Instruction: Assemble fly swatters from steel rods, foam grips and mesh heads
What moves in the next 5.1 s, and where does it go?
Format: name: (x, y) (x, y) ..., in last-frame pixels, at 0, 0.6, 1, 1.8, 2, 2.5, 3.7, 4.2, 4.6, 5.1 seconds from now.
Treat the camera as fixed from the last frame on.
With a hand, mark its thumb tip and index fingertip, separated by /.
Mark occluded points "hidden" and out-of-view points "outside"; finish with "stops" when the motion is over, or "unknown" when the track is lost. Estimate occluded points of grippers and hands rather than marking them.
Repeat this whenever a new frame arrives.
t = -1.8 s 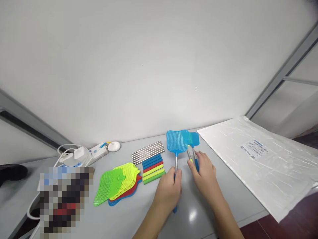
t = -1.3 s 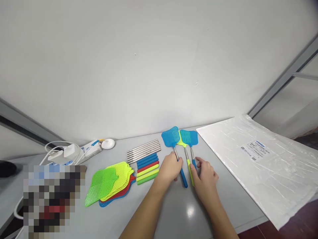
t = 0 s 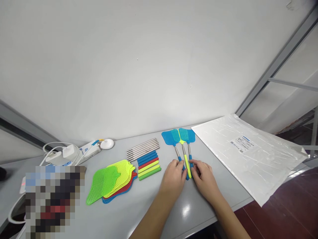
blue fly swatter: (189, 149) (189, 150) (187, 149) (189, 150) (188, 150) (187, 151) (187, 156) stops
green foam grip: (150, 173) (150, 173) (150, 173) (150, 173) (150, 173) (150, 173) (155, 188) (131, 213) outside outside
telescopic steel rod: (142, 145) (142, 145) (142, 145) (142, 145) (142, 145) (142, 145) (141, 147) (149, 135) outside hidden
left hand: (185, 170)/(186, 162) (184, 169)/(186, 162) (186, 171)/(188, 164) (185, 171)/(186, 165) (185, 171)/(187, 166) (186, 173)/(186, 169) (141, 196)/(141, 194) (114, 225)/(119, 216) outside unknown
right hand: (193, 168)/(189, 163) (193, 168)/(187, 163) (191, 169)/(186, 164) (191, 169)/(187, 164) (191, 169)/(188, 164) (191, 170)/(187, 165) (135, 148)/(136, 150) (146, 138)/(147, 133) outside unknown

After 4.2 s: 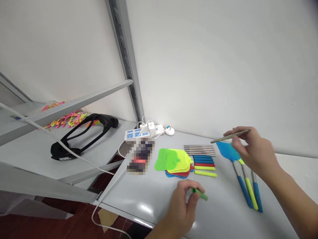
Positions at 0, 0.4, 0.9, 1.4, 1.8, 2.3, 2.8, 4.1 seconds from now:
green foam grip: (199, 193) (191, 238) outside (215, 217) (207, 209) (199, 202) (192, 203) (192, 204)
telescopic steel rod: (230, 136) outside hidden outside (235, 201) (223, 200) (209, 203) (210, 202)
left hand: (194, 194)/(196, 189) outside outside outside (220, 205)/(222, 210) (207, 210)/(206, 205) (201, 209)/(200, 206) (206, 211)/(202, 208)
right hand: (231, 139)/(232, 134) outside unknown

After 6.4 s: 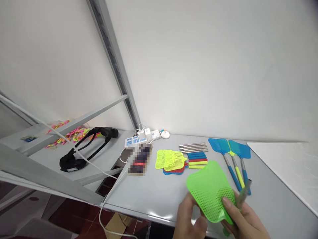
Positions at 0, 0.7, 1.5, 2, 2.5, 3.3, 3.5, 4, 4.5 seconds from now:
green foam grip: hidden hidden hidden hidden (200, 218) outside (214, 229) (232, 235) (243, 230)
telescopic steel rod: (243, 195) outside outside (188, 212) (177, 211) (192, 228) (191, 220) (209, 228) (205, 222)
green mesh swatter head: (211, 191) (152, 216) (159, 205) (154, 192) (141, 197) (153, 202) (155, 205) (167, 216) (151, 210)
left hand: (205, 213)/(203, 192) outside (177, 230)/(190, 228) (175, 207)/(188, 215) (151, 199)/(168, 198) (167, 213)/(183, 222) (172, 214)/(182, 213) (191, 225)/(199, 220) (171, 213)/(176, 210)
right hand: (221, 197)/(214, 186) outside outside/(205, 236) (206, 226)/(193, 216) (201, 225)/(198, 224) outside (215, 234)/(212, 227) (223, 233)/(226, 229) (235, 228)/(240, 228)

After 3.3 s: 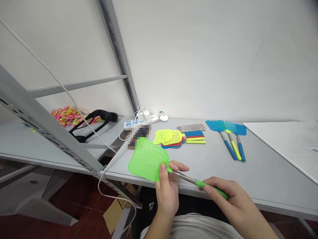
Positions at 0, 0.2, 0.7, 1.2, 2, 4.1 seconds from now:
green foam grip: (212, 189) (206, 179) (222, 183) (233, 180) (269, 187) hidden
telescopic steel rod: (185, 177) (185, 173) (201, 179) (198, 174) (210, 181) (205, 159)
green mesh swatter head: (149, 160) (151, 164) (162, 172) (147, 167) (152, 172) (101, 143)
left hand: (161, 164)/(176, 172) (166, 166)/(176, 168) (184, 175)/(192, 173) (165, 165)/(171, 166) (197, 176)/(203, 178) (157, 148)/(165, 151)
right hand: (204, 188)/(201, 197) (207, 183)/(204, 178) (214, 183)/(217, 178) (226, 179)/(231, 180) (214, 181)/(219, 179) unknown

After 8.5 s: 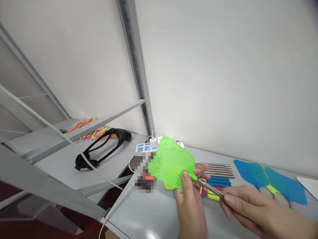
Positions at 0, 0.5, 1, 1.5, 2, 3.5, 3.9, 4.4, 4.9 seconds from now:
green foam grip: hidden (233, 204) (281, 219) (316, 230) (297, 222) (293, 231) stops
telescopic steel rod: (211, 189) (217, 175) (265, 191) (302, 204) (280, 196) hidden hidden (281, 200) (281, 200)
green mesh swatter head: (172, 163) (201, 140) (242, 157) (282, 174) (264, 172) (261, 172) stops
telescopic steel rod: (213, 164) (213, 164) (213, 164) (213, 164) (213, 164) (210, 159) (214, 154) outside outside
yellow foam grip: (214, 197) (214, 197) (214, 197) (214, 197) (214, 197) (214, 197) (214, 197) (223, 201) (226, 220)
left hand: (187, 171)/(201, 170) (204, 152)/(220, 161) (253, 212)/(250, 224) outside (251, 235)/(243, 238) outside outside outside (230, 229)/(229, 216)
right hand: (223, 195)/(229, 220) (228, 187)/(229, 206) unknown

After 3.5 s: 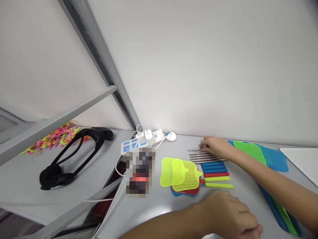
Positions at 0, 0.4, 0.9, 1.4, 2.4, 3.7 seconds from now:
telescopic steel rod: (204, 149) (209, 144) outside outside outside outside
yellow foam grip: (219, 185) (219, 185) (219, 188) (223, 204) (210, 214) (214, 216)
left hand: (259, 230)/(243, 227) (260, 231)/(244, 226) (264, 237)/(261, 228) (228, 216)/(227, 205) (220, 220)/(223, 218) (226, 228)/(229, 220)
right hand: (202, 148)/(202, 149) (210, 145)/(208, 145) outside outside (292, 229)/(290, 233) (242, 224)/(232, 227)

